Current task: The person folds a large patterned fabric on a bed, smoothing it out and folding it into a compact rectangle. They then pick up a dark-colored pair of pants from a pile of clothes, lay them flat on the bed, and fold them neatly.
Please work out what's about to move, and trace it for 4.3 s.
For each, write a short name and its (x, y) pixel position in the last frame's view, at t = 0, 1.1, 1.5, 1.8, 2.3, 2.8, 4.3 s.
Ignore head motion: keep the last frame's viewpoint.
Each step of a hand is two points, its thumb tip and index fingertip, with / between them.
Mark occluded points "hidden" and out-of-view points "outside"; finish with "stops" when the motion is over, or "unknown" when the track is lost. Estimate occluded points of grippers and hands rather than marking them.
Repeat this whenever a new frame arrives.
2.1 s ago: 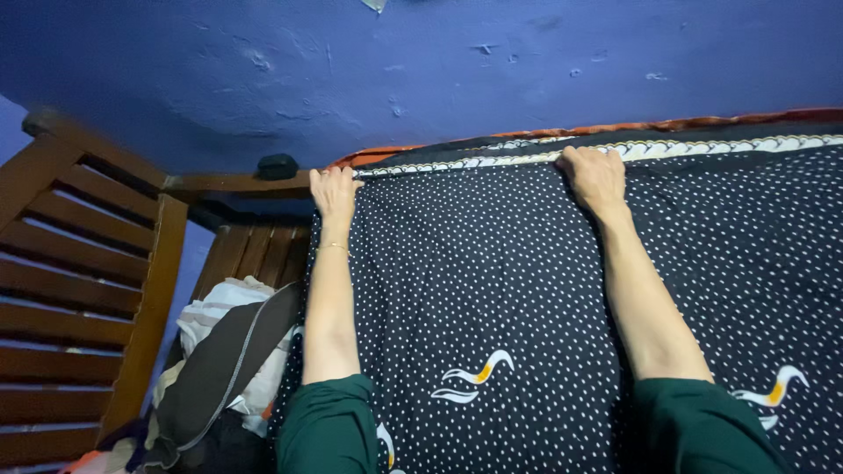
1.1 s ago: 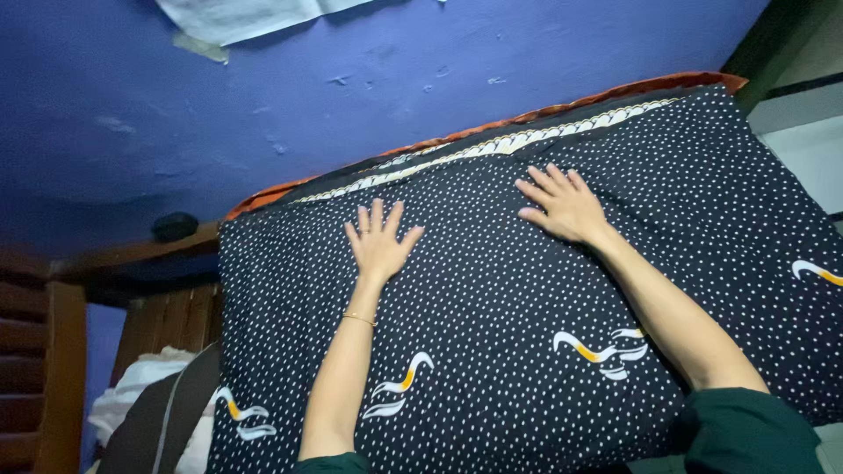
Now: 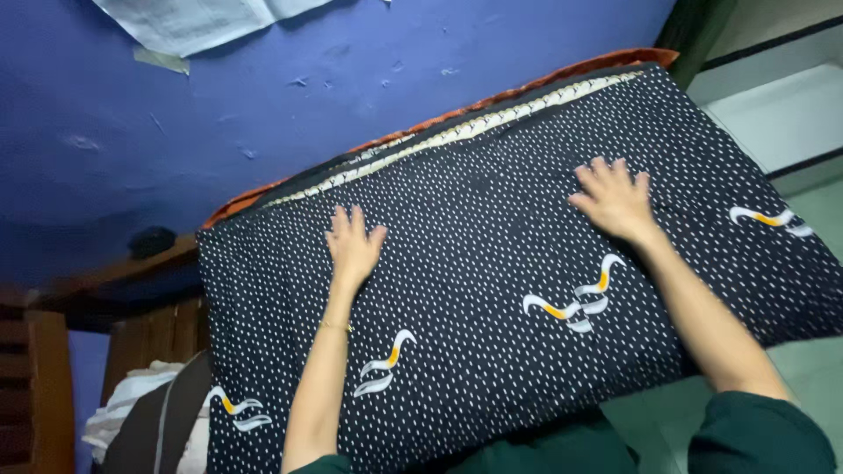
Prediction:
black patterned batik fabric: (487, 270) (483, 297) (472, 293) (468, 295) (478, 298) (485, 294) (389, 315)
left hand: (383, 228)/(354, 206) (319, 305)/(293, 282) (311, 305)/(285, 286) (318, 304)/(296, 286) (416, 313)/(404, 281) (417, 311)/(407, 279) (345, 372)/(335, 351)
right hand: (572, 200)/(581, 168) (746, 239)/(782, 219) (816, 270)/(812, 289) (813, 287)/(833, 308) (829, 291)/(820, 286) (831, 294)/outside (335, 422)/(331, 414)

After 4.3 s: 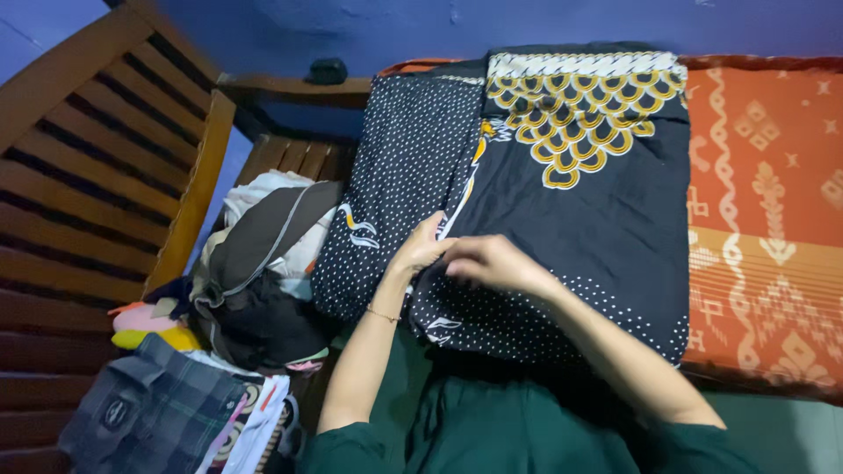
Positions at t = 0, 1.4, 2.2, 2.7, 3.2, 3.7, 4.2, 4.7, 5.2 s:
black patterned batik fabric: (533, 211) (476, 207) (467, 209) (468, 204) (474, 189) (470, 176) (473, 159) stops
left hand: (456, 241)/(450, 220) (378, 248)/(370, 231) (352, 233)/(321, 211) (469, 184)/(455, 149) (454, 100)/(443, 78) (399, 53)/(380, 43) (382, 24)/(383, 20) stops
right hand: (452, 269)/(447, 262) (443, 34)/(446, 21) (579, 140)/(596, 124) (587, 109)/(602, 113) (596, 32)/(606, 21) (591, 13)/(593, 3) (593, 1)/outside (584, 18)/(588, 11) outside

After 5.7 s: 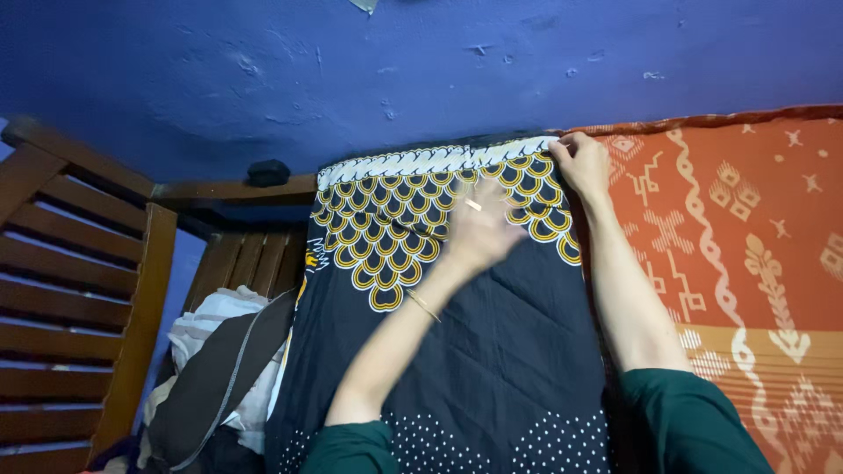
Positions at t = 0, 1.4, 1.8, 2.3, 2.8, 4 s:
left hand: (519, 237)/(508, 213) (433, 224)/(417, 195) (384, 195)/(356, 184) (376, 195)/(355, 186) (414, 216)/(397, 188) (413, 330)/(389, 290)
right hand: (554, 144)/(563, 142) (491, 209)/(497, 179) (520, 173)/(540, 148) (395, 218)/(395, 189) (485, 185)/(493, 157) (502, 293)/(509, 252)

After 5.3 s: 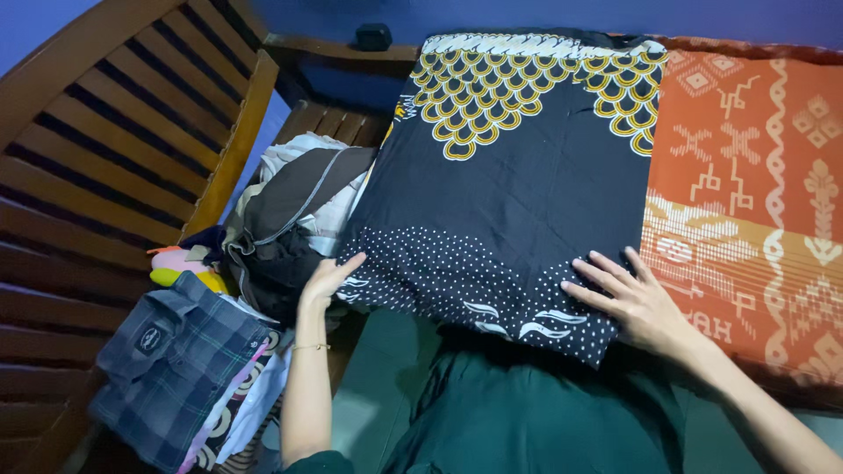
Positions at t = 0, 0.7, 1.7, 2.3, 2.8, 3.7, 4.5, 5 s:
black patterned batik fabric: (507, 198) (522, 220) (532, 136) (543, 137) (550, 181) (542, 179) (528, 173) (544, 171)
left hand: (361, 258)/(362, 264) (373, 307)/(364, 260) (380, 150)/(397, 152) (397, 147)/(388, 145) (411, 179)/(408, 186) (410, 106)/(407, 111) (410, 103)/(405, 113) (511, 122)/(493, 103)
right hand: (618, 318)/(558, 281) (723, 332)/(669, 319) (658, 109)/(663, 114) (707, 156)/(705, 157) (679, 153)/(694, 150) (655, 92)/(674, 88) (664, 72)/(678, 67) (571, 111)/(584, 87)

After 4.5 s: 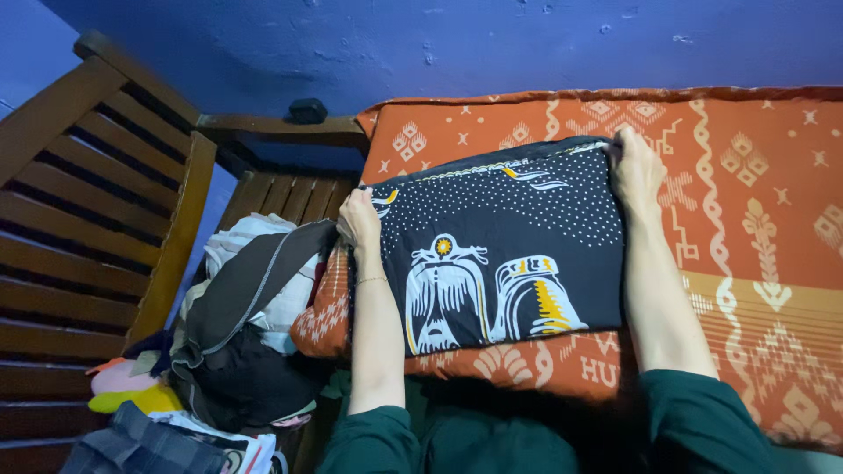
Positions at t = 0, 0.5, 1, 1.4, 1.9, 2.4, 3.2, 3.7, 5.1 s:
black patterned batik fabric: (494, 248) (508, 252) (512, 247) (499, 253) (509, 256) (491, 253) (508, 252) (512, 255) (497, 250)
left hand: (368, 189)/(365, 198) (468, 211)/(449, 191) (477, 234)/(460, 202) (413, 210)/(385, 190) (471, 213)/(454, 187) (364, 192)/(358, 186) (372, 180)/(372, 177) (397, 194)/(390, 200) (369, 269)/(339, 281)
right hand: (607, 145)/(619, 140) (526, 191)/(534, 169) (495, 230)/(496, 197) (577, 179)/(597, 150) (467, 229)/(466, 195) (585, 143)/(594, 134) (629, 117)/(624, 113) (613, 140)/(632, 130) (597, 210)/(630, 208)

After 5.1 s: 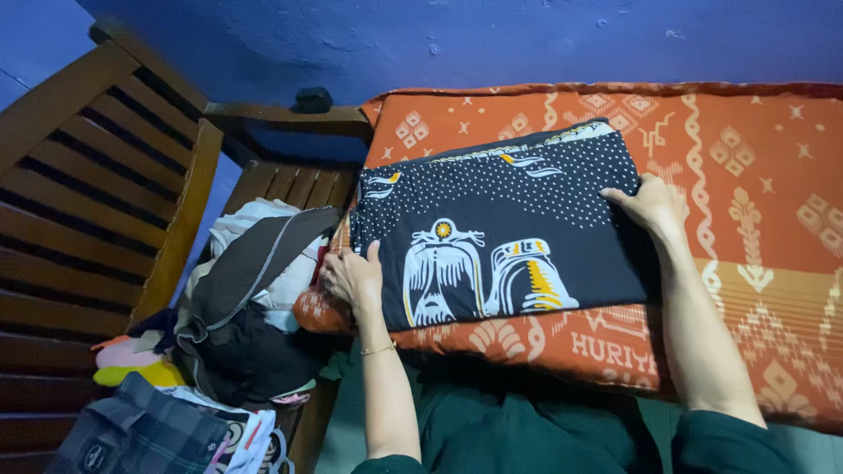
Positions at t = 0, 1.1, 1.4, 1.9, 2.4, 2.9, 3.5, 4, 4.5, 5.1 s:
black patterned batik fabric: (503, 230) (553, 222) (556, 228) (550, 230) (557, 224) (556, 224) (551, 225) (549, 231) (539, 194) (549, 204)
left hand: (376, 245)/(346, 255) (407, 205)/(371, 162) (500, 167)/(480, 143) (491, 187)/(474, 158) (472, 187)/(446, 155) (473, 228)/(472, 191) (388, 229)/(419, 200) (408, 225)/(423, 218) (409, 182)/(406, 187) (410, 194)/(400, 193)
right hand: (603, 195)/(635, 194) (720, 212)/(744, 186) (583, 183)/(595, 167) (556, 190)/(567, 161) (626, 180)/(659, 148) (593, 224)/(603, 184) (726, 272)/(698, 231) (698, 260)/(672, 242) (677, 196)/(684, 210) (691, 204)/(713, 208)

